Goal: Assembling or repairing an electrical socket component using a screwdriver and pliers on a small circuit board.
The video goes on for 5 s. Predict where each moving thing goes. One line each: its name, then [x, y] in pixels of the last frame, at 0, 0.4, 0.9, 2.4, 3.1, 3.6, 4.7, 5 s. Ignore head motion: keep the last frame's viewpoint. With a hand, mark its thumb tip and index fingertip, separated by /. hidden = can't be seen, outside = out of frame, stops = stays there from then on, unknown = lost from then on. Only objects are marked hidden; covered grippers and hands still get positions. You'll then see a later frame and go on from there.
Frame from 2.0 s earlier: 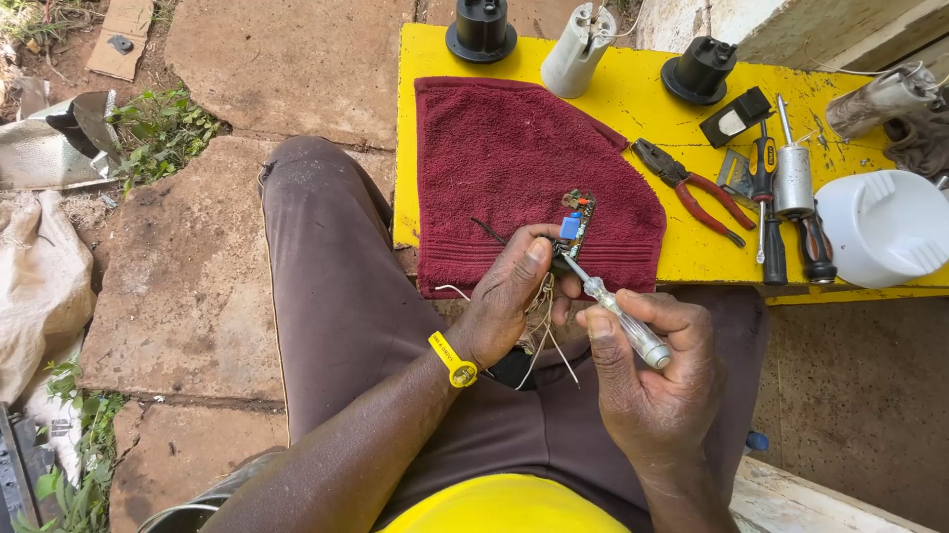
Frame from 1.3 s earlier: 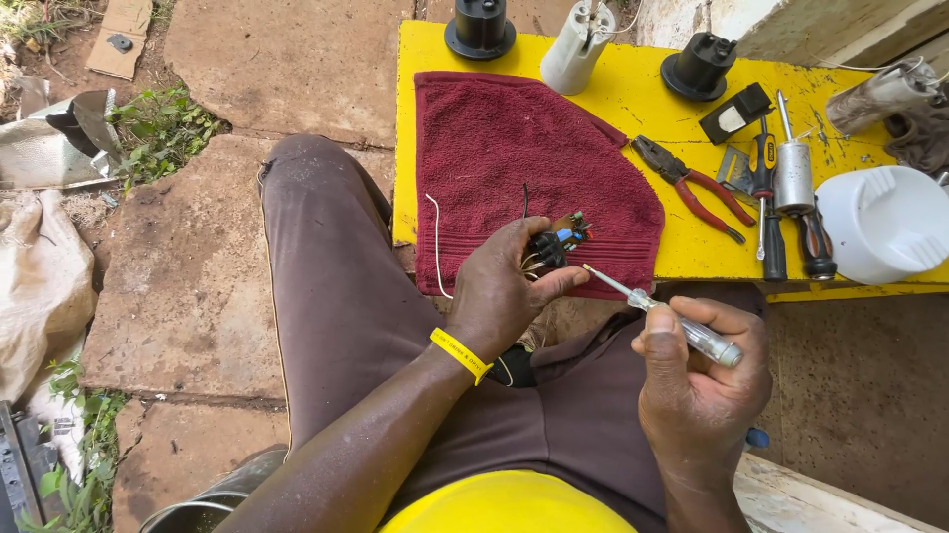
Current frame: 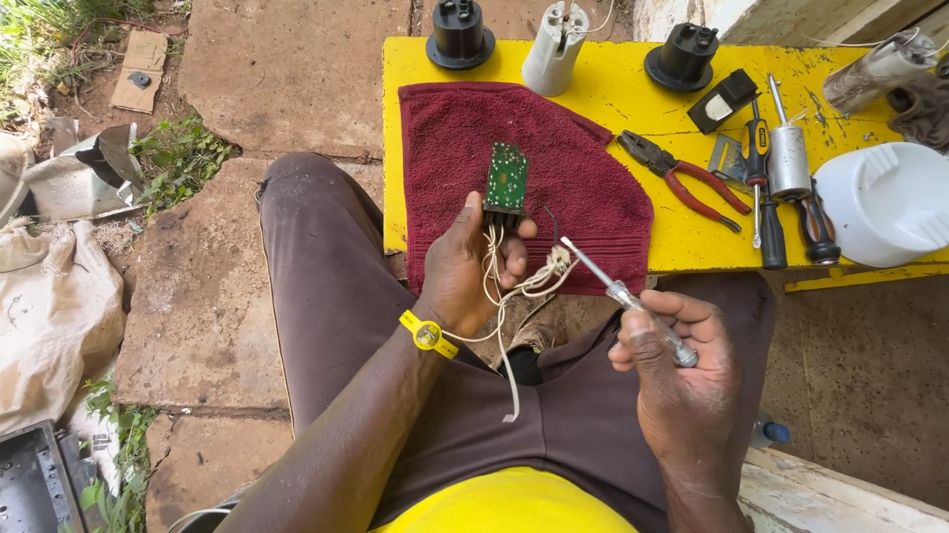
small circuit board with black connector and white wires: [504, 200] [514, 219] [521, 226] [576, 248] [553, 245] [562, 244] stops
clear-handled tester screwdriver: [629, 302] [595, 308] [606, 296] [657, 254] [938, 258] [905, 250] [641, 274] [631, 277]
left hand: [465, 196]/[508, 203] [481, 217]/[516, 209] [487, 221]/[520, 230] [578, 286]/[580, 270] [544, 271]/[553, 252] [550, 270]/[562, 252] [563, 265]/[574, 256] [567, 265]/[577, 259]
right hand: [632, 329]/[648, 302] [597, 334]/[613, 307] [611, 312]/[622, 287] [667, 257]/[688, 243] outside [927, 259]/[930, 258] [672, 287]/[672, 275] [638, 294]/[656, 276]

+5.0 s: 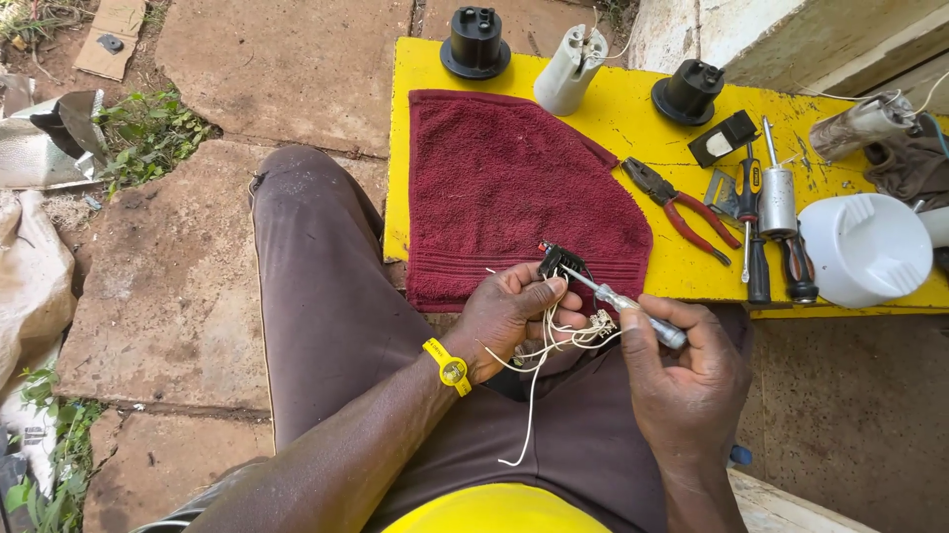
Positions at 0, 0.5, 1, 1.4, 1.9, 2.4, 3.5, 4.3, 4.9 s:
small circuit board with black connector and white wires: [559, 265] [560, 265] [554, 275] [554, 284] [555, 284] [553, 287] [553, 281] [554, 285] [543, 283]
clear-handled tester screwdriver: [623, 305] [614, 307] [778, 298] [885, 304] [874, 287] [660, 309] [615, 319] [626, 316] [914, 329]
left hand: [558, 287]/[567, 281] [558, 285]/[566, 281] [545, 300]/[555, 290] [547, 312]/[550, 293] [549, 314]/[543, 288] [551, 310]/[541, 295] [556, 309]/[541, 293] [550, 311]/[540, 293] [536, 310]/[532, 290]
right hand: [628, 322]/[647, 305] [616, 321]/[632, 310] [791, 320]/[808, 297] [889, 313]/[901, 309] [908, 320]/[900, 309] [715, 321]/[690, 310] [608, 340]/[630, 314] [629, 336]/[646, 311] [935, 343]/[948, 340]

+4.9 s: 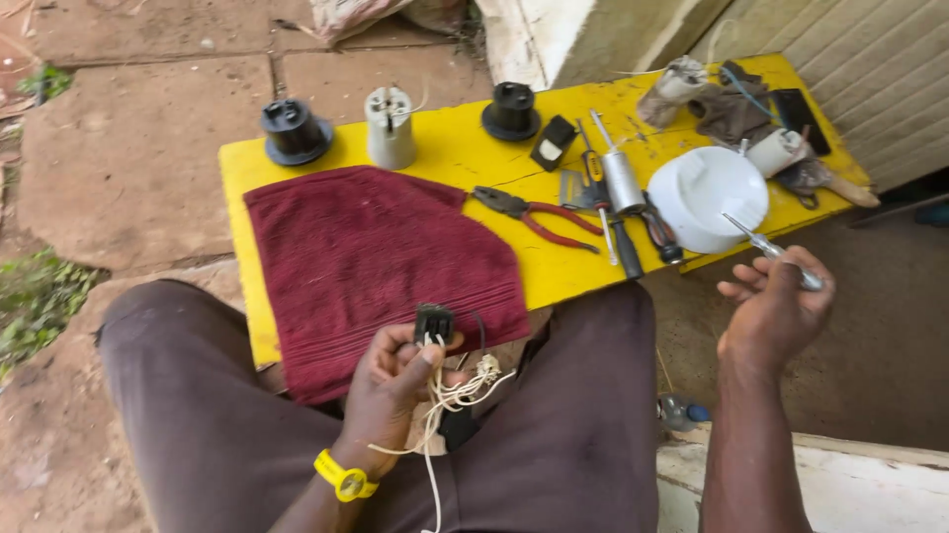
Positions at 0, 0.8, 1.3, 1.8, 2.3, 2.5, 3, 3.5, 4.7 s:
clear-handled tester screwdriver: [771, 250] [677, 261] [544, 331] [518, 348] [513, 358] [514, 361] [602, 306] [752, 242] [525, 327]
right hand: [789, 258]/[801, 251] [720, 272]/[700, 266] [574, 333]/[564, 318] [526, 359]/[536, 337] [516, 378]/[528, 351] [516, 378]/[530, 353] [626, 313]/[632, 294] [767, 247]/[768, 238] [553, 331]/[541, 315]

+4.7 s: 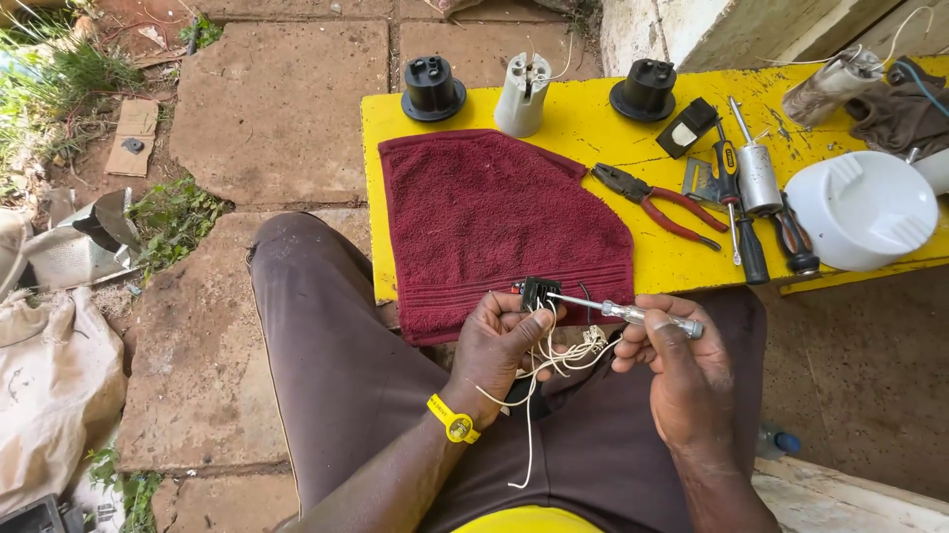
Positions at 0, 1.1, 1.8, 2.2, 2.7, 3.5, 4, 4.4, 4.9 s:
clear-handled tester screwdriver: [626, 312] [628, 324] [885, 265] [886, 248] [655, 308] [610, 322] [651, 309] [903, 269] [877, 240]
right hand: [657, 321]/[645, 303] [634, 342]/[644, 319] [920, 274]/[914, 272] [911, 264]/[900, 262] [700, 317]/[682, 300] [615, 339]/[623, 315] [672, 328]/[673, 306] [914, 282]/[938, 276] [894, 254]/[899, 241]

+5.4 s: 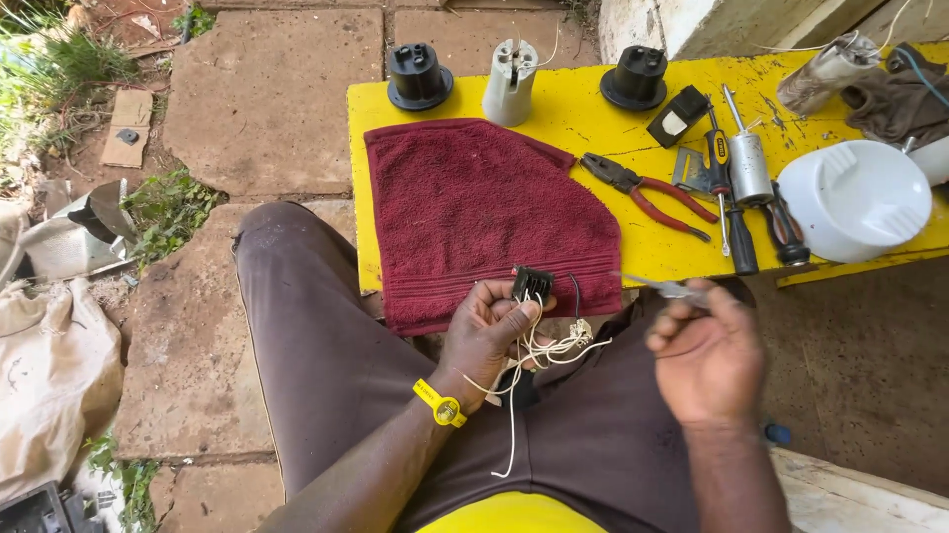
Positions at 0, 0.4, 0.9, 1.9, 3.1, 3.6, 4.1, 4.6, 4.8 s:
clear-handled tester screwdriver: [679, 292] [625, 297] [608, 306] [631, 303] [761, 267] [626, 309] [607, 323] stops
right hand: [727, 293]/[701, 280] [656, 301]/[646, 286] [611, 313]/[615, 297] [636, 319]/[649, 296] [808, 283]/[791, 265] [647, 323]/[644, 301] [608, 343]/[615, 316] stops

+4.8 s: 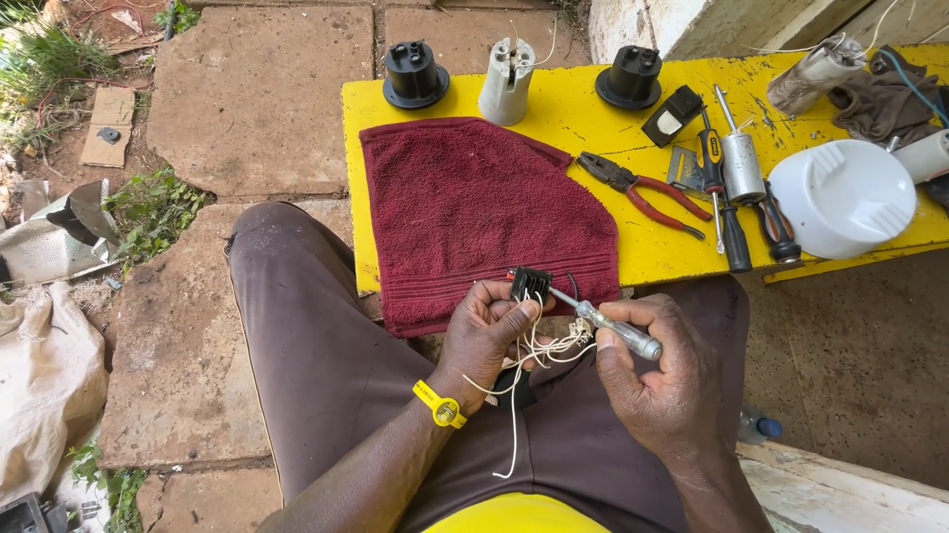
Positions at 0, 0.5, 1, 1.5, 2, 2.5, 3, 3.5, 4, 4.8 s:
small circuit board with black connector and white wires: [529, 284] [530, 285] [530, 284] [531, 290] [531, 292] [537, 290] [533, 291] [533, 290] [536, 290] [539, 318]
clear-handled tester screwdriver: [603, 321] [606, 317] [592, 320] [857, 264] [879, 239] [687, 286] [611, 307] [598, 316] [598, 318] [643, 313]
left hand: [527, 309]/[518, 295] [528, 309]/[519, 295] [528, 309]/[520, 295] [526, 314]/[519, 296] [523, 315]/[518, 296] [532, 315]/[525, 296] [533, 309]/[518, 300] [533, 309]/[518, 299] [533, 315]/[523, 299] [521, 332]/[534, 307]
right hand: [604, 342]/[612, 312] [611, 341]/[619, 311] [595, 341]/[601, 316] [871, 273]/[884, 258] [890, 247]/[899, 236] [723, 294]/[710, 278] [619, 321]/[625, 298] [593, 325]/[600, 308] [593, 333]/[603, 313] [666, 316]/[668, 299]

